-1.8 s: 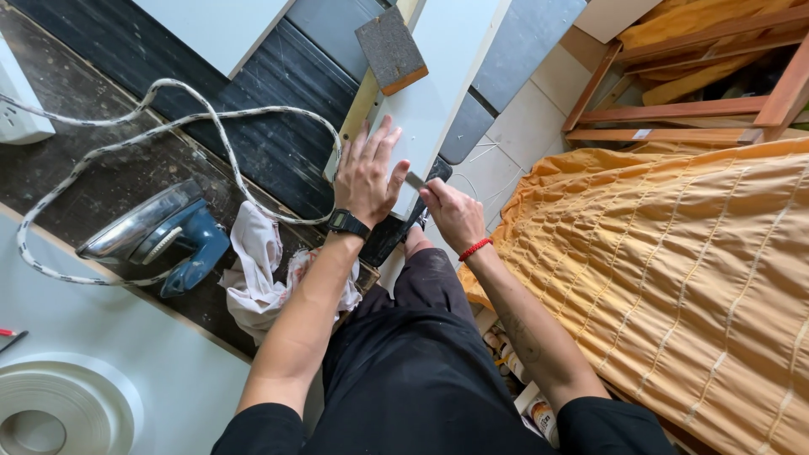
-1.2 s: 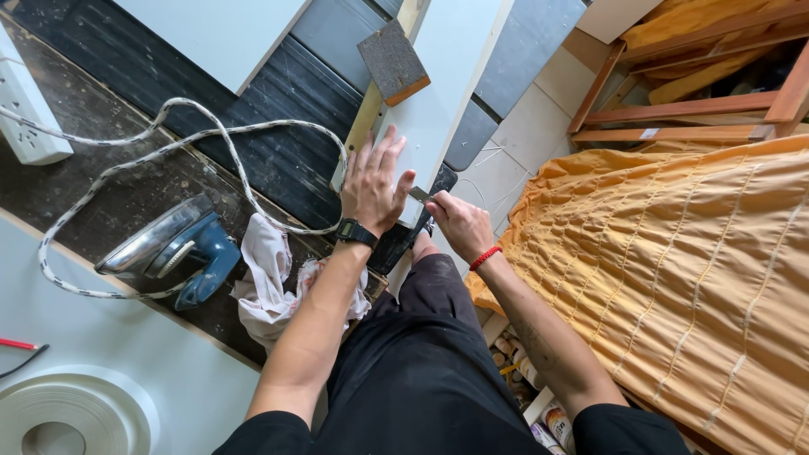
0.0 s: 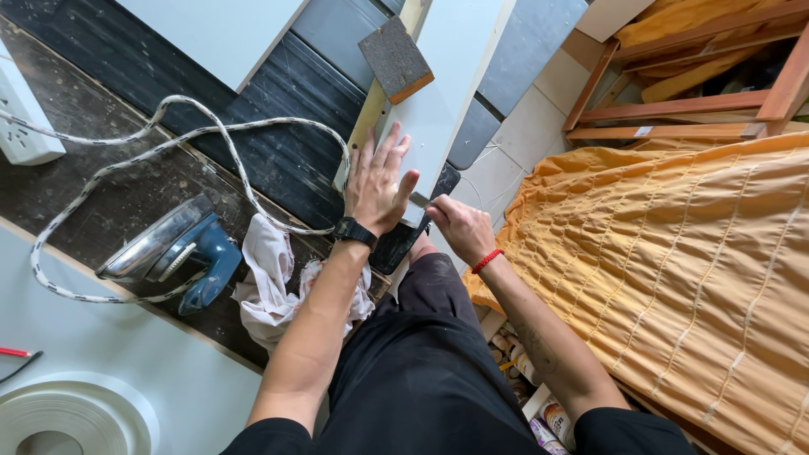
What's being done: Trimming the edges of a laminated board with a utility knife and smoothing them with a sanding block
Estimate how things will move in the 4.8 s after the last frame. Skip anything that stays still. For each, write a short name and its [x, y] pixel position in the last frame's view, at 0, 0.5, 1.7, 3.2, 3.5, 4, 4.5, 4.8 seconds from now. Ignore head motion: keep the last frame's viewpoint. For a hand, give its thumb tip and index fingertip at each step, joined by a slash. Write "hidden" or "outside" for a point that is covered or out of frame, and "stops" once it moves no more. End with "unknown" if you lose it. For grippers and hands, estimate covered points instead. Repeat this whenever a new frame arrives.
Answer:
grey and black utility knife: [436, 211] [434, 222] [434, 222] [434, 220] [435, 219] [439, 216] [442, 199] [462, 240]
left hand: [419, 175]/[407, 140] [421, 177]/[408, 141] [425, 180]/[408, 142] [424, 180]/[408, 143] [425, 179]/[407, 142] [425, 179]/[407, 142] [426, 180]/[408, 143] [439, 194]/[408, 141]
right hand: [429, 210]/[437, 211] [425, 220]/[431, 221] [426, 219]/[432, 218] [428, 220]/[432, 220] [428, 218]/[431, 217] [432, 215]/[436, 216] [437, 199]/[442, 199] [459, 237]/[452, 236]

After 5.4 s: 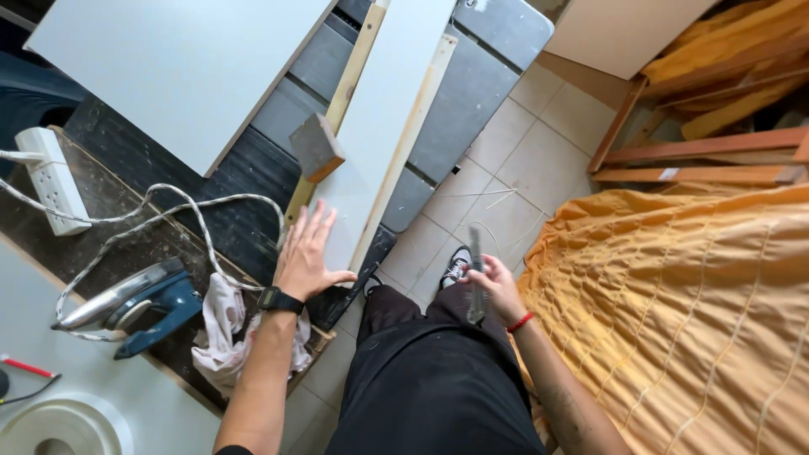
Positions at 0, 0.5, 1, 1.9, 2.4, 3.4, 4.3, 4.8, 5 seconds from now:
grey and black utility knife: [477, 276] [560, 239] [553, 182] outside outside outside [299, 69] [282, 114] [287, 115]
grey and orange sanding block: [317, 147] [317, 147] [317, 147] [317, 147] [317, 147] [317, 147] [317, 147] [317, 147] [287, 135]
narrow white laminated board: [384, 107] [384, 107] [384, 107] [384, 107] [382, 78] [399, 60] [398, 120] stops
left hand: [355, 280]/[333, 212] [380, 214]/[362, 186] [420, 161]/[404, 122] [457, 3]/outside outside outside [412, 141]/[407, 139] [341, 247]/[339, 243] [331, 252]/[331, 249]
right hand: [468, 273]/[471, 255] [555, 231]/[556, 223] [548, 175]/[549, 167] outside outside outside [311, 69]/[292, 64] [289, 103]/[265, 127] [285, 105]/[263, 126]

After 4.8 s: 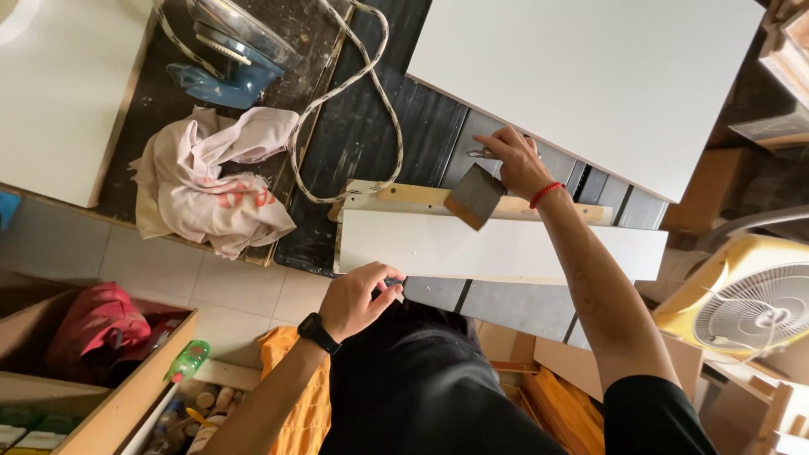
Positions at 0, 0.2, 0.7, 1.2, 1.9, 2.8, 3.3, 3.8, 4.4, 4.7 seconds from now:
grey and orange sanding block: [475, 196] [480, 169] [457, 174] [536, 224] [482, 284] [373, 276] [413, 266] [449, 284] [392, 296] [379, 296]
narrow white laminated board: [499, 248] [499, 248] [499, 248] [499, 248] [509, 240] [467, 249] [454, 250] [452, 243] [447, 242] [456, 240]
left hand: [400, 287]/[399, 279] [393, 282]/[393, 276] [393, 279]/[392, 274] [426, 227]/[430, 223] [476, 239]/[500, 226] [478, 247]/[498, 224] [476, 247]/[488, 227] [478, 249]/[483, 229] [475, 246]/[490, 226] [478, 249]/[500, 229]
right hand: [508, 159]/[479, 138] [504, 153]/[479, 135] [453, 199]/[455, 159] [531, 240]/[541, 211] [459, 291]/[492, 276] [363, 283]/[390, 280] [404, 273]/[425, 270] [432, 293]/[473, 293] [391, 288]/[397, 276] [385, 295]/[377, 286]

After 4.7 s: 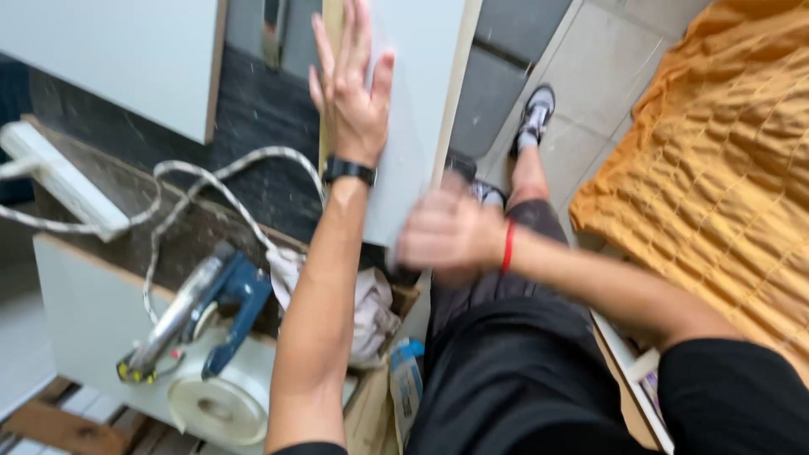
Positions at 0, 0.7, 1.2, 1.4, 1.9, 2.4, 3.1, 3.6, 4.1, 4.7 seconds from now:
grey and orange sanding block: [417, 246] [432, 204] [446, 135] [474, 29] outside outside outside outside outside outside
narrow white laminated board: [415, 57] [412, 32] outside outside outside outside outside outside outside outside
left hand: [390, 59]/[362, 7] [389, 59]/[359, 6] [404, 47]/outside [406, 45]/outside [405, 54]/[367, 4] [415, 58]/outside [432, 74]/outside [432, 89]/[356, 14] [431, 86]/[357, 12] [428, 80]/[358, 7]
right hand: [411, 246]/[402, 249] [415, 219]/[399, 215] [448, 169]/[405, 169] [436, 51]/[438, 38] outside outside outside outside outside outside

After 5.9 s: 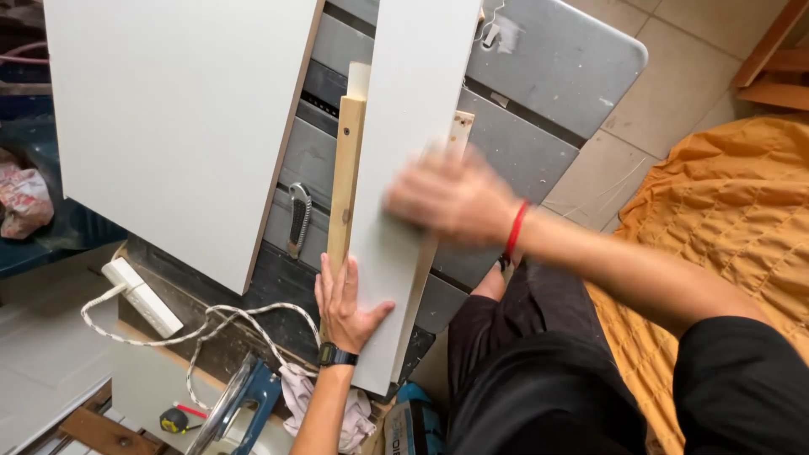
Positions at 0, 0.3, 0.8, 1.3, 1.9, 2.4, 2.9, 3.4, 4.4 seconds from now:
grey and orange sanding block: [412, 206] [428, 155] [407, 243] [436, 130] [466, 25] [417, 183] [440, 345] [400, 380] [360, 431]
narrow white laminated board: [404, 158] [401, 163] [403, 161] [402, 167] [407, 169] [394, 186] [404, 205] [379, 252] [380, 285]
left hand: [399, 308]/[351, 257] [398, 311]/[352, 259] [397, 308]/[351, 260] [396, 310]/[353, 264] [394, 314]/[351, 266] [391, 312]/[349, 263] [364, 285]/[347, 259] [371, 300]/[354, 281] [370, 296]/[350, 282]
right hand: [437, 201]/[387, 198] [442, 150]/[398, 141] [416, 249]/[375, 239] [459, 124]/[418, 100] [487, 56]/outside [431, 193]/[386, 172] [464, 356]/[422, 328] [403, 393]/[400, 362] [359, 428]/[344, 429]

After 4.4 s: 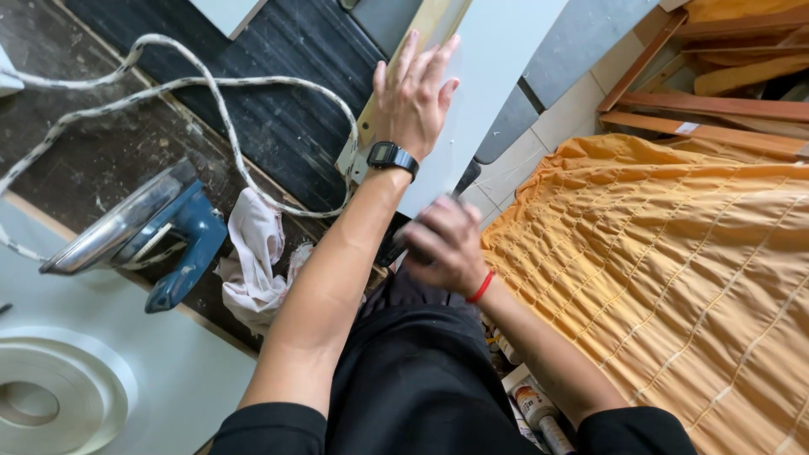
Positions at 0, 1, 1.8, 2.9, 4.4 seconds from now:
grey and orange sanding block: [423, 238] [425, 237] [437, 225] outside outside
narrow white laminated board: [496, 44] [499, 53] [508, 36] outside outside
left hand: [456, 75]/[450, 38] [457, 76]/[453, 39] [459, 72]/[457, 35] [562, 95]/[492, 4] [511, 105]/[473, 14]
right hand: [410, 243]/[405, 231] [407, 252]/[415, 228] [422, 234]/[427, 212] [578, 23]/outside outside

